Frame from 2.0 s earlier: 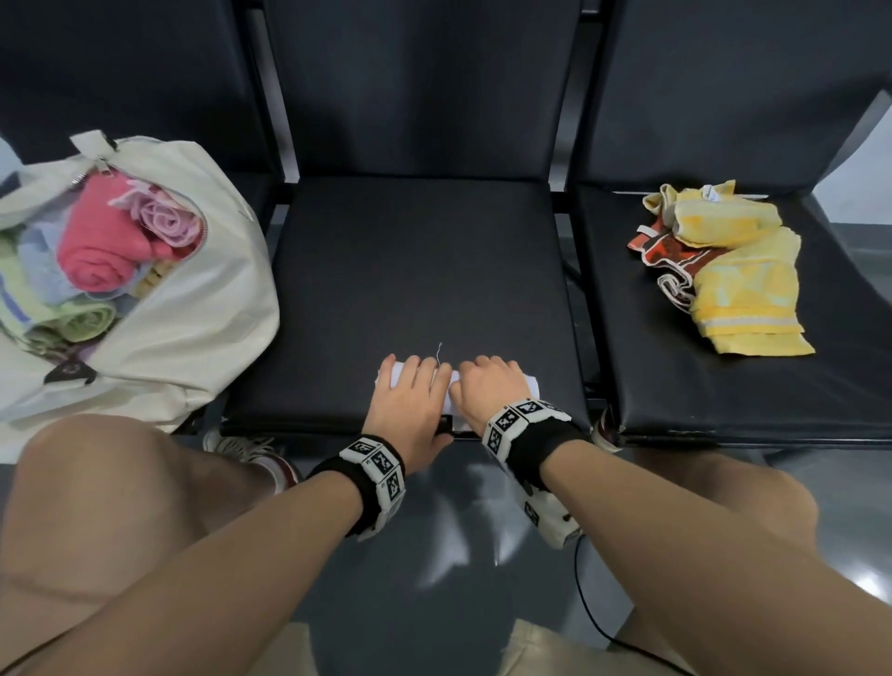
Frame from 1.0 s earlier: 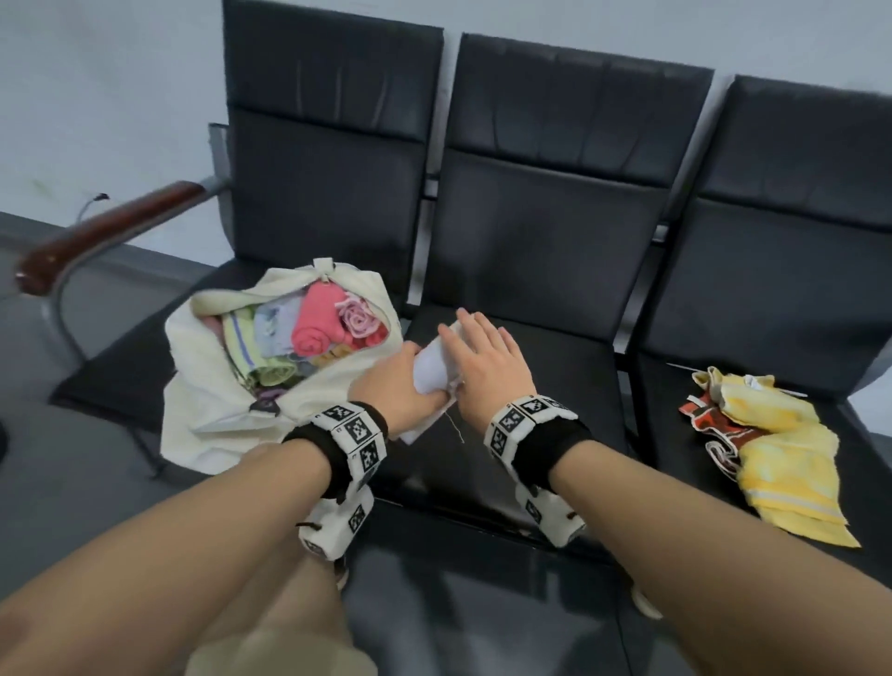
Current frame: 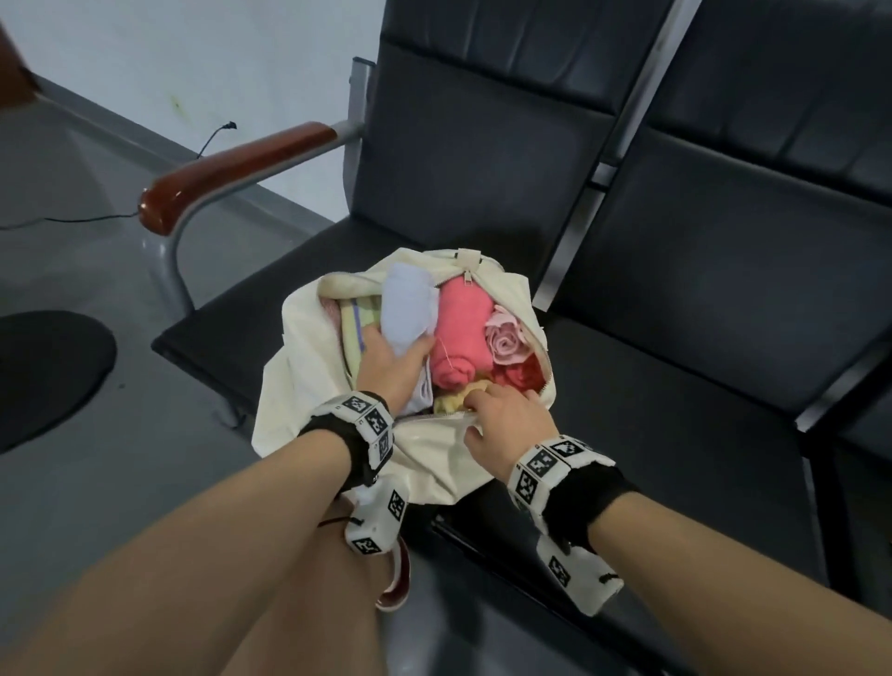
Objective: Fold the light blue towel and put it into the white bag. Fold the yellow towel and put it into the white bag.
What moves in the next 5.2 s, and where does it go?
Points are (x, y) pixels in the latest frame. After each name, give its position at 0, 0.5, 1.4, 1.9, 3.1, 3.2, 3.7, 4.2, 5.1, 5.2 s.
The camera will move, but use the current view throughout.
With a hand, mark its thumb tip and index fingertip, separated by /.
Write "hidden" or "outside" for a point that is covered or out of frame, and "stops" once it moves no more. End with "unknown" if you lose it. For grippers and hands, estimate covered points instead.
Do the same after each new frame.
light blue towel: (408, 323) (462, 381) (500, 457) hidden hidden hidden hidden hidden hidden hidden
left hand: (429, 335)/(392, 328) (445, 411)/(438, 363) (498, 403)/(492, 398) outside/(891, 445) outside outside outside outside unknown
right hand: (470, 420)/(467, 400) (541, 454)/(527, 429) (627, 473)/(596, 427) outside outside outside outside outside outside outside

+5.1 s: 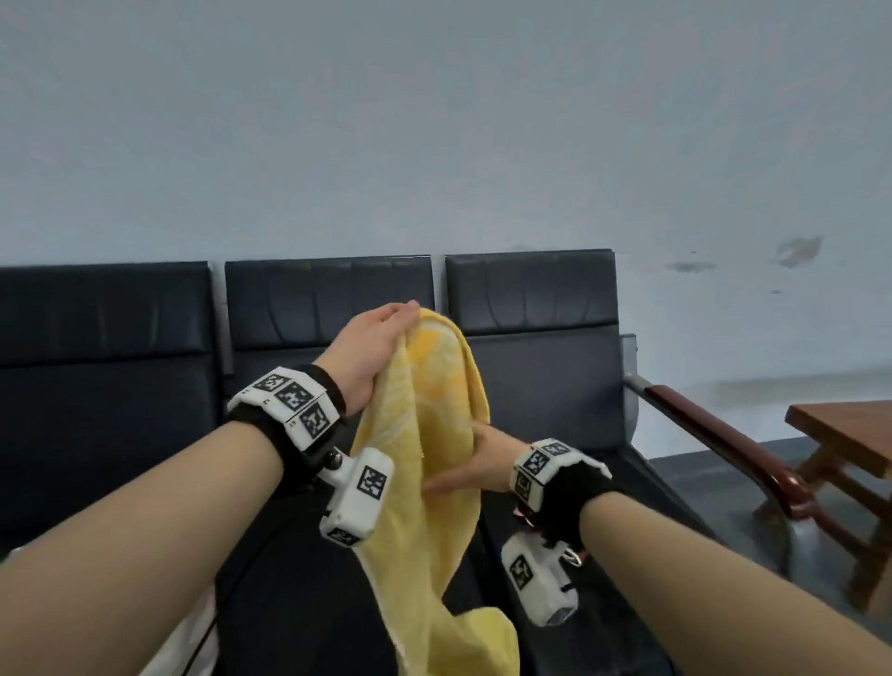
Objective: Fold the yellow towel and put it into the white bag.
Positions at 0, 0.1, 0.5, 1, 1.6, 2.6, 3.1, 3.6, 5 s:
large yellow towel: (425, 481) (414, 470) (375, 508) (381, 598) (366, 644) (248, 582) (175, 617) (268, 608) (317, 591)
left hand: (417, 301)/(430, 318) (407, 289)/(421, 306) (294, 410)/(296, 438) (327, 514)/(378, 550) (307, 509)/(346, 523) (139, 516)/(171, 497) (4, 541)/(39, 534) (173, 517)/(180, 515) (151, 483)/(197, 496)
right hand: (412, 500)/(418, 454) (364, 530)/(379, 483) (343, 439)/(367, 430) (348, 446)/(368, 467) (309, 490)/(333, 510) (304, 572)/(311, 596) (236, 530)/(233, 557) (324, 477)/(359, 489) (425, 462)/(431, 492)

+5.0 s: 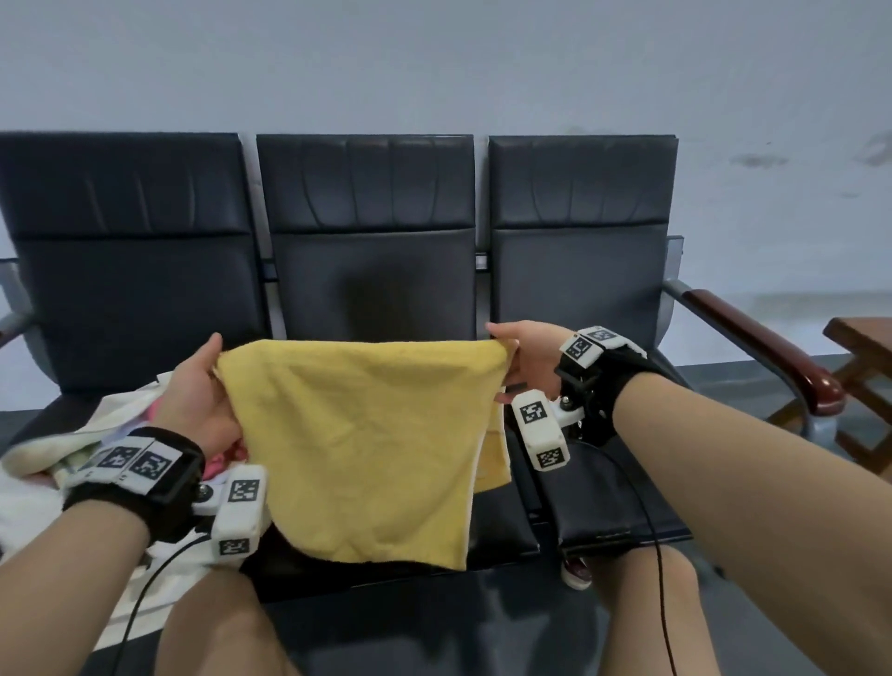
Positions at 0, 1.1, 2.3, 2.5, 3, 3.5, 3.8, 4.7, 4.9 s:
large yellow towel: (369, 446) (389, 395) (363, 298) (401, 364) (414, 464) (390, 462) (384, 466) (355, 462) (353, 462)
left hand: (230, 332)/(269, 349) (218, 277)/(231, 307) (277, 251)/(283, 265) (307, 382)/(311, 389) (327, 537)/(319, 554) (330, 533)/(311, 537) (330, 527)/(316, 528) (308, 525)/(293, 519) (306, 529)/(288, 519)
right hand: (480, 332)/(485, 358) (545, 241)/(552, 255) (491, 253)/(493, 239) (511, 362)/(504, 349) (537, 473)/(534, 477) (394, 440)/(400, 443) (330, 413)/(349, 416) (296, 426)/(306, 427) (297, 429)/(304, 429)

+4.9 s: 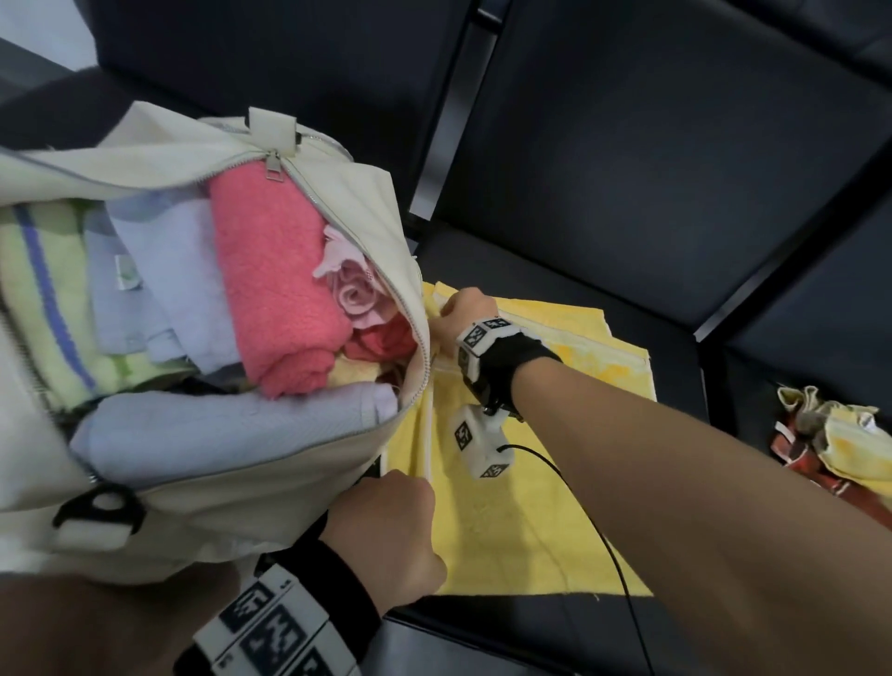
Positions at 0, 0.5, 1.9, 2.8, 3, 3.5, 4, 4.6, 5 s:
large yellow towel: (523, 449) (591, 468) (611, 460) (591, 465) (588, 467) (594, 476) (589, 476) (595, 493) (608, 506)
left hand: (420, 539)/(403, 525) (517, 533)/(499, 510) (551, 573)/(531, 579) (543, 590)/(571, 579) (541, 571)/(571, 555) (537, 599)/(546, 588) (543, 585)/(554, 570) (548, 578)/(565, 554) (545, 583)/(567, 563)
right hand: (430, 319)/(442, 326) (560, 291)/(554, 284) (575, 615)/(582, 570) (582, 586)/(585, 581) (573, 630)/(579, 614) (584, 589)/(562, 565) (572, 600)/(562, 573) (569, 596)/(561, 561) (578, 583)/(585, 563)

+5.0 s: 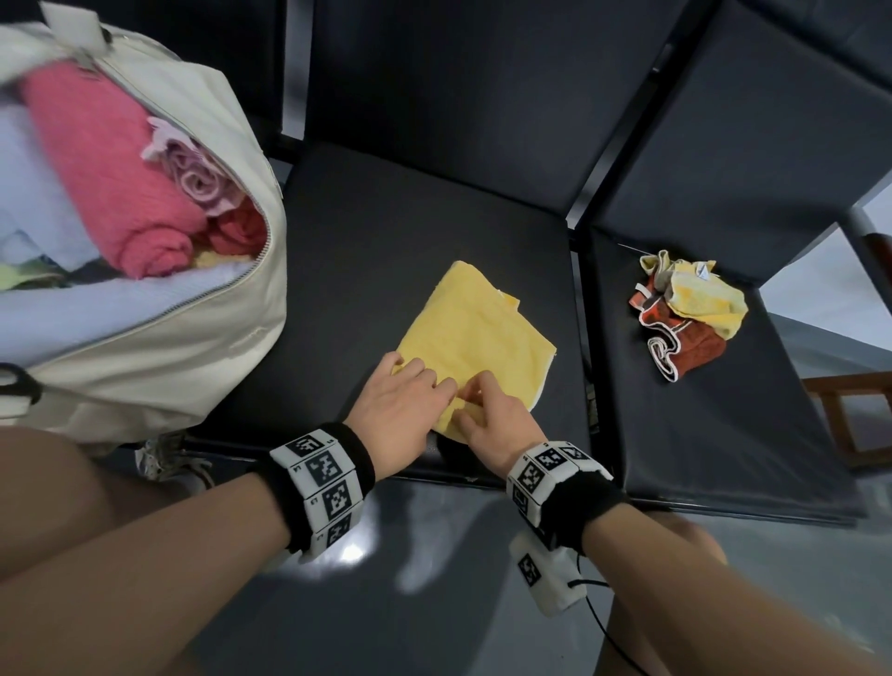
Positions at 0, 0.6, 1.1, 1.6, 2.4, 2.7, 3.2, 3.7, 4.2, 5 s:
large yellow towel: (474, 348) (458, 349) (453, 364) (457, 368) (445, 380) (446, 388) (452, 403) (448, 398) (437, 388) (237, 224)
left hand: (429, 413)/(446, 396) (438, 423)/(436, 403) (436, 410)/(437, 389) (423, 416)/(437, 386) (437, 415)/(433, 389) (440, 412)/(435, 384) (439, 416)/(431, 385) (435, 400)/(437, 382) (402, 435)/(429, 368) (164, 192)/(153, 173)
right hand: (457, 410)/(463, 396) (444, 420)/(451, 416) (448, 446)/(452, 409) (449, 416)/(453, 396) (450, 429)/(451, 393) (447, 435)/(448, 406) (455, 429)/(468, 395) (453, 419)/(460, 386) (444, 440)/(462, 368) (265, 296)/(279, 168)

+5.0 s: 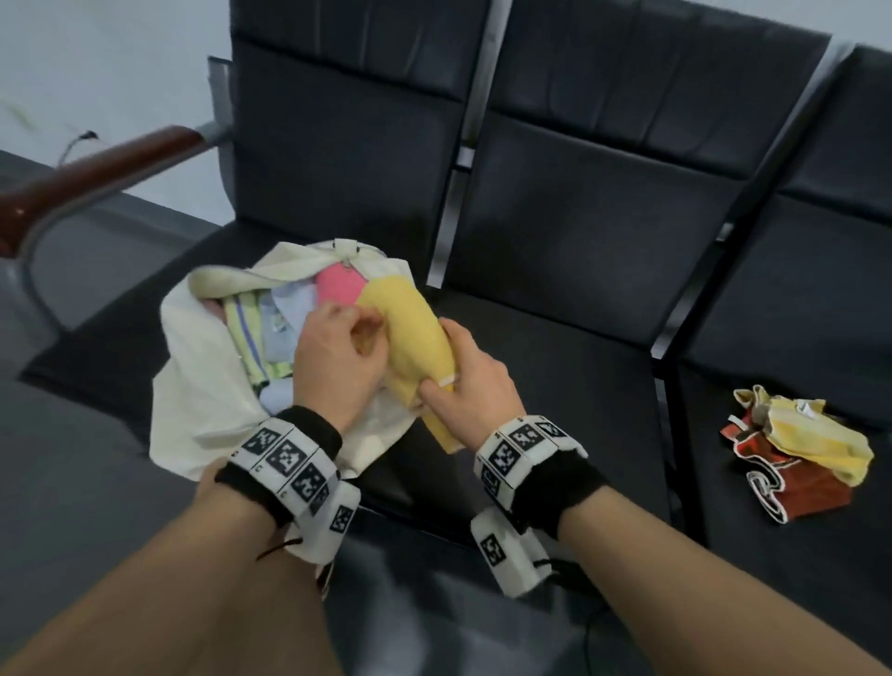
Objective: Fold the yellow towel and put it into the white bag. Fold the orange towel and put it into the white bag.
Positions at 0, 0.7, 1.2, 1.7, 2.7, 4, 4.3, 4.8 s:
large yellow towel: (411, 348) (283, 320) stops
orange towel with white trim: (789, 479) (789, 479) (789, 479) (789, 479) (807, 470) (659, 311) (544, 350) (565, 354)
left hand: (390, 333)/(387, 324) (290, 333)/(277, 342) (362, 306)/(305, 241) (778, 371)/(750, 274) (754, 502)/(764, 460) (621, 297)/(608, 312) (578, 272)/(558, 300) (478, 311)/(481, 320)
right hand: (428, 389)/(444, 323) (282, 358)/(294, 315) (410, 334)/(420, 296) (810, 388)/(825, 338) (768, 495)/(789, 453) (712, 214)/(695, 269) (577, 203)/(576, 250) (692, 205)/(673, 243)

